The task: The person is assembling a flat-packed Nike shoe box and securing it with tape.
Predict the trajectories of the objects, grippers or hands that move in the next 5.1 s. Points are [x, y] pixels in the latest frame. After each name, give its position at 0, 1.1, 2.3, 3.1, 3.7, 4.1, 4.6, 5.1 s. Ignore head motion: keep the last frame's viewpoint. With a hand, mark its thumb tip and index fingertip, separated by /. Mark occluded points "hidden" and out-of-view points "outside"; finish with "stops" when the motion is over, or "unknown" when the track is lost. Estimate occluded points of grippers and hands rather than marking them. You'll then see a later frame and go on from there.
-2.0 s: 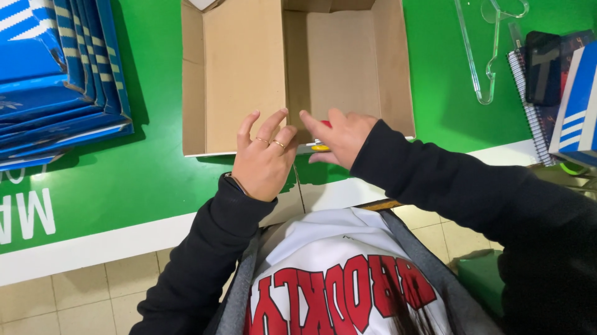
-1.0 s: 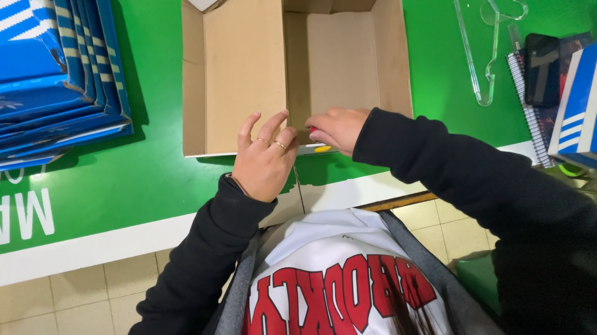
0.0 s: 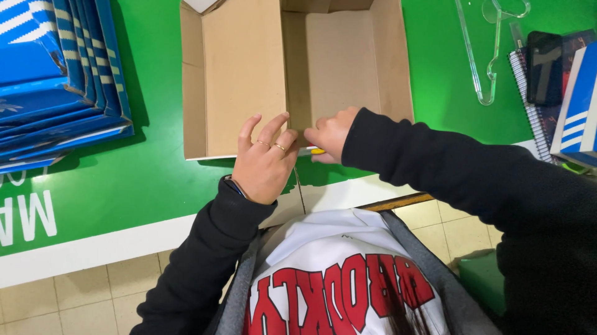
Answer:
white Nike shoe box: [296, 76] [294, 76] [287, 64] [272, 78] [243, 41] [266, 66] [275, 62] [275, 56]
small red and yellow stapler: [317, 147] [370, 141] [454, 120] [458, 110] stops
left hand: [293, 150]/[295, 145] [290, 149]/[293, 146] [265, 162]/[257, 127] [196, 158]/[228, 153] [183, 94]/[158, 68] [190, 120]/[170, 83] [188, 142]/[183, 100] [232, 159]/[222, 130]
right hand: [316, 158]/[323, 139] [368, 151]/[375, 131] [434, 130]/[454, 104] [395, 127]/[381, 130] [307, 207]/[296, 157] [373, 137]/[359, 126] [414, 67]/[416, 47] [376, 49]/[378, 28]

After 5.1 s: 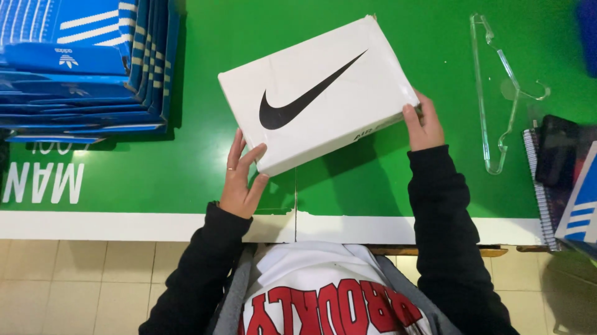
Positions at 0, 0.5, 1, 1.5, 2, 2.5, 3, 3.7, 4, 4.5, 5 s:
white Nike shoe box: [319, 95] [306, 81] [287, 121] [261, 114] [266, 118] [265, 115] [298, 116] [271, 95] [266, 93] [297, 81] [282, 101]
left hand: [263, 173]/[262, 147] [223, 155]/[219, 133] [213, 135]/[209, 116] [216, 124]/[219, 105] [282, 210]/[279, 180] [267, 200]/[251, 178] [266, 194]/[245, 158] [274, 181]/[270, 166] [311, 209]/[303, 172] [260, 181]/[268, 168] [242, 211]/[264, 169]
right hand: [408, 106]/[412, 89] [406, 126]/[407, 104] [306, 250]/[304, 209] [283, 267]/[271, 252] [339, 205]/[349, 165] [324, 218]/[327, 178] [332, 207]/[343, 188] [326, 206]/[336, 198] [320, 214]/[328, 201] [317, 192]/[309, 182] [338, 196]/[322, 186]

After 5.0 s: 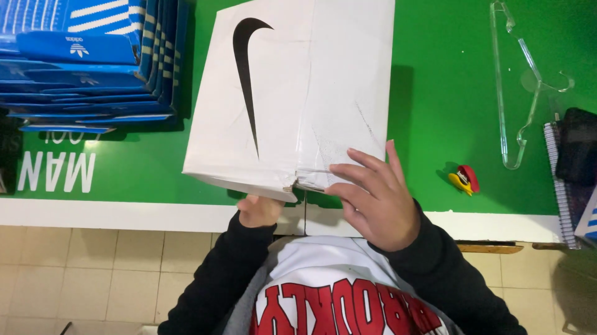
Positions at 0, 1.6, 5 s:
white Nike shoe box: [294, 98] [297, 107] [331, 93]
left hand: [248, 208]/[271, 166] [295, 205]/[308, 182] [254, 288]/[263, 280]
right hand: [347, 202]/[331, 192] [349, 203]/[323, 192] outside

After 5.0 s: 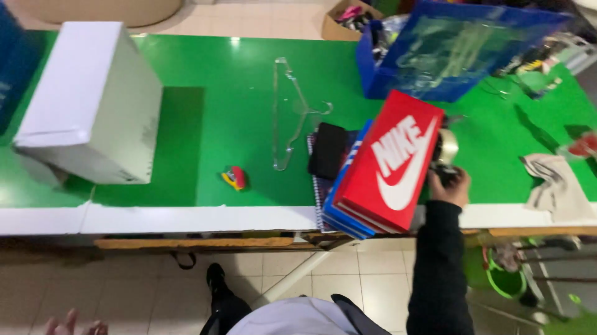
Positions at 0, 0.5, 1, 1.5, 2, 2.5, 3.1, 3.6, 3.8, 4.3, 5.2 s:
white Nike shoe box: [91, 104] [91, 104] [91, 104] [100, 131] [58, 129] [46, 137] [75, 147] [64, 147] [55, 150] [17, 154] [0, 152]
black tape dispenser: [446, 154] [394, 184] [301, 239] [203, 169] [212, 168] [221, 170] [225, 178] [230, 177] [229, 176] [96, 169] [96, 169]
left hand: [54, 320]/[76, 313] [41, 246]/[49, 237] [97, 251]/[110, 243] [73, 238]/[91, 217] outside/[15, 171] outside/[26, 200] [48, 223]/[71, 224] [41, 230]/[65, 222] [33, 237]/[60, 228] [22, 255]/[40, 231] [33, 243]/[45, 229]

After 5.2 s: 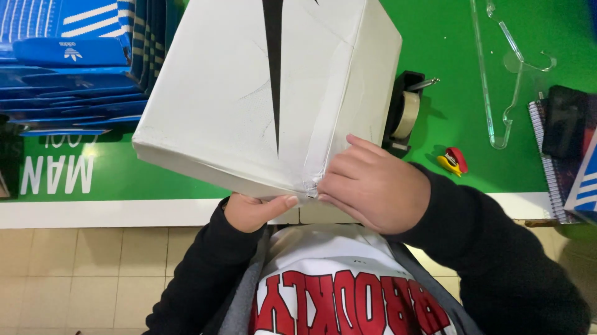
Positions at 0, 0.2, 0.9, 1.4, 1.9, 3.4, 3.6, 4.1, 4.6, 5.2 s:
white Nike shoe box: [275, 104] [278, 103] [279, 105] [276, 105] [278, 107] [277, 72] [263, 82] [259, 87] [282, 93] [268, 141]
left hand: [291, 200]/[297, 186] [294, 197]/[299, 176] [296, 196]/[302, 176] [296, 196]/[302, 178] [295, 201]/[302, 189] [325, 193]/[332, 181] [329, 181]/[332, 172] [320, 203]/[317, 184] [208, 181]/[206, 166] [222, 117]/[193, 86]
right hand: [325, 200]/[324, 188] [319, 199]/[323, 188] [327, 197]/[328, 193] [321, 190]/[328, 188] [312, 211]/[347, 173] [336, 188]/[337, 178] [337, 180]/[335, 165] [315, 166]/[339, 111] [328, 196]/[307, 159] [333, 188]/[345, 183]

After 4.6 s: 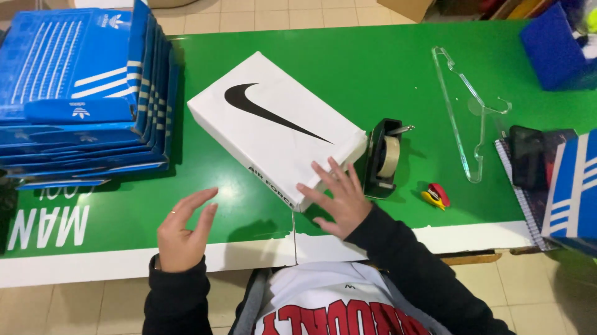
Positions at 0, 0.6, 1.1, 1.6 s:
white Nike shoe box: [277, 128] [265, 170] [262, 181] [262, 183]
left hand: [214, 205]/[213, 191] [225, 150]/[199, 124] [199, 187]/[179, 154] [195, 185]/[178, 159]
right hand: [321, 217]/[301, 183] [325, 209]/[335, 204] [322, 148]/[326, 124] [318, 129]/[317, 124]

